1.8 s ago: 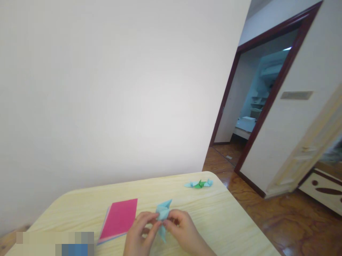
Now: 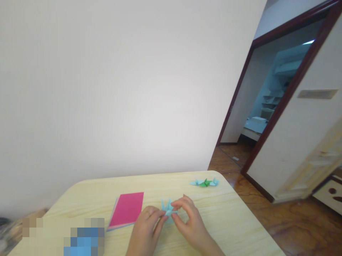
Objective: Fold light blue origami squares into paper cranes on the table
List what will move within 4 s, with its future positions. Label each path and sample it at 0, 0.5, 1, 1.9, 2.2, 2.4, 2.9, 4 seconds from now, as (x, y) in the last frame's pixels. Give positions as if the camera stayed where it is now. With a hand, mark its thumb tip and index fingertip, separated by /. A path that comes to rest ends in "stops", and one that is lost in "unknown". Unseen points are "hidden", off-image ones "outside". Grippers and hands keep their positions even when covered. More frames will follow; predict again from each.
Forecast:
partly folded light blue paper crane: (169, 212) (168, 217) (169, 214) (168, 216) (168, 218) (167, 218) (167, 216) (168, 227)
left hand: (166, 218)/(167, 215) (168, 220)/(168, 220) (166, 219)/(168, 216) (166, 220)/(167, 220) (165, 219)/(166, 221) (164, 218)/(165, 220) (166, 218)/(165, 219) (167, 219)/(166, 224)
right hand: (174, 215)/(172, 208) (173, 214)/(170, 210) (173, 215)/(170, 210) (170, 217)/(170, 215) (170, 218)/(170, 217) (170, 218)/(172, 218) (170, 213)/(172, 218) (173, 220)/(170, 222)

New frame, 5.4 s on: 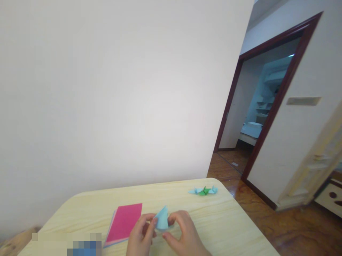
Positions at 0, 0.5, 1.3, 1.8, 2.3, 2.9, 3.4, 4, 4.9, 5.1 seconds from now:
partly folded light blue paper crane: (162, 220) (163, 223) (163, 229) (166, 237) (168, 240) (168, 243) (167, 243) (170, 239) (169, 235) (167, 236)
left hand: (159, 219)/(158, 220) (158, 219)/(155, 221) (163, 224)/(164, 224) (166, 226)/(166, 229) (167, 229)/(168, 229) (166, 228)/(166, 232) (166, 228)/(166, 235) (164, 227)/(168, 225) (164, 226)/(162, 229) (164, 226)/(163, 223)
right hand: (168, 235)/(169, 227) (163, 227)/(161, 232) (162, 228)/(161, 228) (171, 221)/(170, 220) (170, 219)/(169, 223) (167, 227)/(167, 225) (169, 226)/(167, 226) (172, 212)/(170, 219) (171, 219)/(168, 221) (171, 222)/(169, 223)

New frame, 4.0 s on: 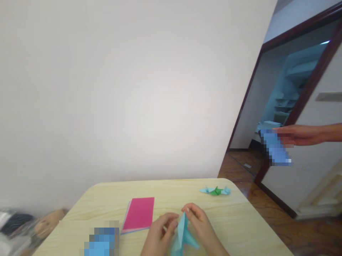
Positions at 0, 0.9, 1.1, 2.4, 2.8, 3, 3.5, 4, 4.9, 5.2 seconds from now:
partly folded light blue paper crane: (183, 234) (182, 230) (180, 231) (181, 231) (173, 218) (174, 218) (178, 213) (179, 220) (182, 238) (183, 239)
left hand: (176, 222)/(180, 221) (176, 221)/(175, 224) (177, 221)/(175, 218) (180, 226)/(180, 226) (170, 213)/(168, 214) (173, 216)/(171, 216) (176, 221)/(174, 218) (177, 223)/(177, 222) (181, 227)/(182, 229) (180, 227)/(181, 231)
right hand: (185, 209)/(182, 215) (184, 215)/(181, 217) (184, 218)/(182, 219) (184, 221)/(183, 224) (190, 209)/(189, 212) (178, 228)/(177, 225) (179, 220)/(177, 225) (177, 223)/(177, 231) (183, 220)/(182, 221) (183, 219)/(182, 221)

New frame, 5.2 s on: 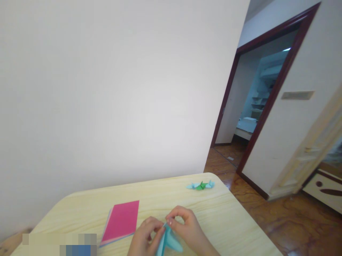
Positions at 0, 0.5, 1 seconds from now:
right hand: (167, 220)/(167, 221) (172, 212)/(167, 217) (169, 218)/(168, 220)

